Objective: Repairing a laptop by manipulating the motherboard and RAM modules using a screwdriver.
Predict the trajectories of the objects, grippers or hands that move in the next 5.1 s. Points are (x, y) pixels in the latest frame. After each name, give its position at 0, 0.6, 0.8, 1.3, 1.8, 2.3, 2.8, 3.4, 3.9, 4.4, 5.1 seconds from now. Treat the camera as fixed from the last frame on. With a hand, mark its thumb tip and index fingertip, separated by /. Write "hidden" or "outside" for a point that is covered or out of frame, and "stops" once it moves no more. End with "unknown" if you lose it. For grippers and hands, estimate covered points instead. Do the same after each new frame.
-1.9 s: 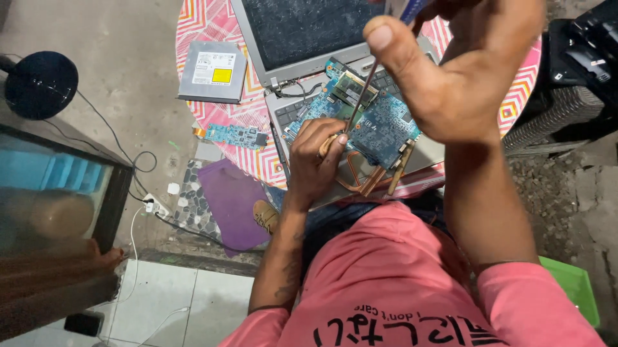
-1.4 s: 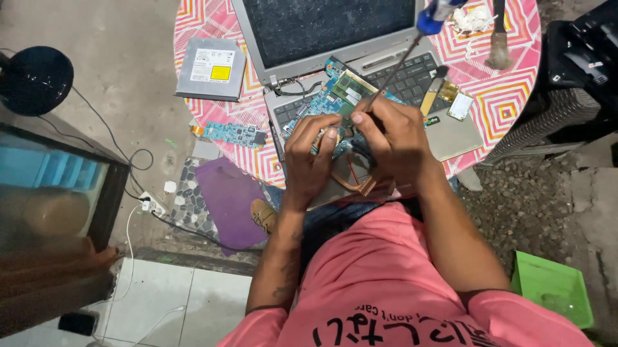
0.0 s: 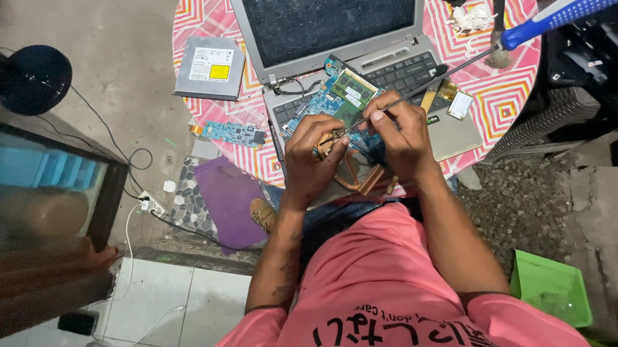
long screwdriver with blue and white handle: (488, 52) (471, 50) (471, 56) (477, 59) (473, 52) (484, 63) (497, 73) (502, 73) (501, 74) (500, 74) (472, 68)
left hand: (346, 135)/(343, 122) (350, 138)/(345, 121) (347, 137)/(339, 123) (337, 129)/(337, 132) (336, 134)/(336, 137) (319, 129)/(323, 132) (308, 128)/(314, 128) (308, 128)/(313, 127) (309, 128)/(314, 127) (312, 125)/(316, 126) (315, 124)/(318, 124)
right hand: (375, 109)/(366, 116) (383, 103)/(374, 110) (382, 104)/(372, 111) (379, 109)/(371, 115) (384, 107)/(373, 113) (397, 101)/(382, 107) (402, 101)/(386, 106) (408, 100)/(392, 103) (408, 99)/(393, 103) (407, 98)/(391, 101) (397, 90)/(386, 94)

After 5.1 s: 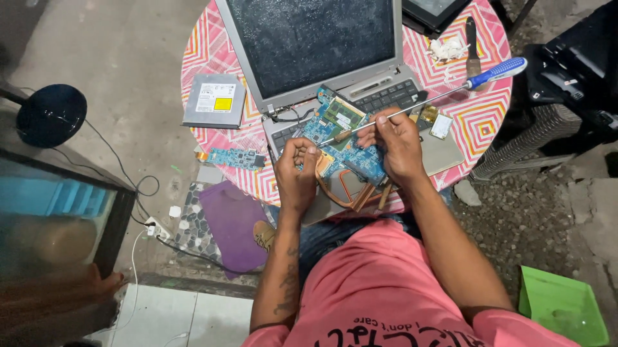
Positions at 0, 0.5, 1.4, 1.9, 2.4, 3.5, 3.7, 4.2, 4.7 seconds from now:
long screwdriver with blue and white handle: (445, 94) (448, 92) (448, 95) (450, 94) (459, 75) (339, 77) (335, 77) (329, 72) (288, 76)
blue laptop motherboard with copper heat pipe: (346, 143) (346, 143) (346, 143) (346, 143) (343, 142) (356, 138) stops
left hand: (309, 148)/(312, 148) (309, 148)/(311, 148) (311, 147)/(314, 147) (314, 147)/(317, 147) (316, 146)/(319, 147) (295, 163)/(308, 157) (296, 163)/(307, 157) (296, 163)/(306, 158) (293, 153)/(294, 137)
right hand: (381, 115)/(372, 119) (379, 116)/(370, 119) (382, 116)/(373, 119) (384, 116)/(375, 117) (375, 117)/(364, 117) (315, 126)/(311, 137) (312, 127)/(311, 139) (309, 129)/(309, 139) (289, 143)/(305, 148)

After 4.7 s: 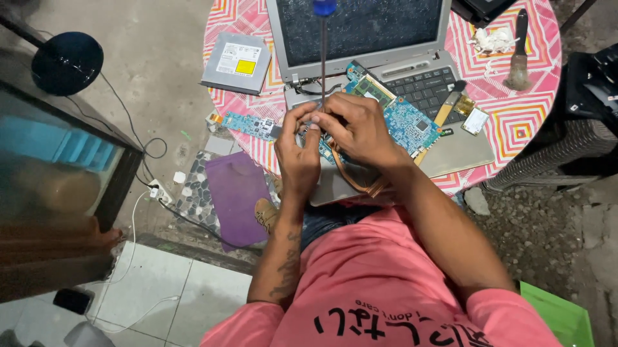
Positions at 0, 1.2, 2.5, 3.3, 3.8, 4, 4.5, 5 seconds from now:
long screwdriver with blue and white handle: (323, 39) (333, 38) (322, 42) (341, 52) (342, 44) (337, 38) (340, 25) (335, 28)
left hand: (315, 126)/(319, 108) (325, 132)/(322, 120) (324, 132)/(323, 119) (319, 130)/(316, 121) (326, 133)/(323, 120) (320, 130)/(322, 118) (329, 130)/(324, 120) (319, 130)/(315, 124)

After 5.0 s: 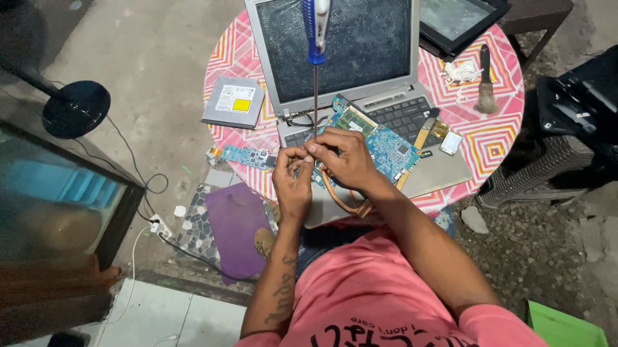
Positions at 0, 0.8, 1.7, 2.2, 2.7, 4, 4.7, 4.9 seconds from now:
long screwdriver with blue and white handle: (316, 71) (300, 74) (308, 70) (313, 74) (306, 71) (298, 72) (318, 67) (316, 68)
blue laptop motherboard with copper heat pipe: (371, 147) (371, 147) (371, 147) (371, 147) (371, 148) (372, 148) (359, 152) (359, 151)
right hand: (309, 145)/(307, 148) (311, 144)/(306, 147) (310, 147)/(308, 148) (309, 146)/(307, 150) (309, 146)/(307, 150) (313, 147)/(305, 145) outside/(368, 23) outside/(347, 25)

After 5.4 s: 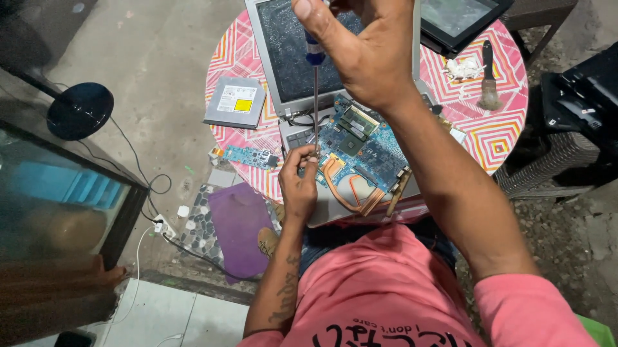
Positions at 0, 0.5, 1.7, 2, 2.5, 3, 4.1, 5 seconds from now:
long screwdriver with blue and white handle: (316, 71) (309, 75) (302, 103) (303, 96) (304, 93) (451, 108) (455, 241) (425, 237)
blue laptop motherboard with copper heat pipe: (359, 150) (360, 150) (352, 154) (352, 154) (353, 154) (338, 146) (362, 145) (328, 125)
left hand: (312, 160)/(316, 148) (311, 160)/(315, 149) (318, 158)/(312, 152) (317, 159)/(312, 152) (318, 158)/(312, 151) (330, 162)/(308, 144) (371, 211)/(346, 200) (260, 152)/(276, 152)
right hand: outside/(317, 11) outside/(324, 20) (263, 22)/(266, 16) (270, 21)/(277, 14) (277, 50)/(302, 20) (343, 126)/(349, 150) (446, 148)/(426, 146) (402, 157)/(402, 153)

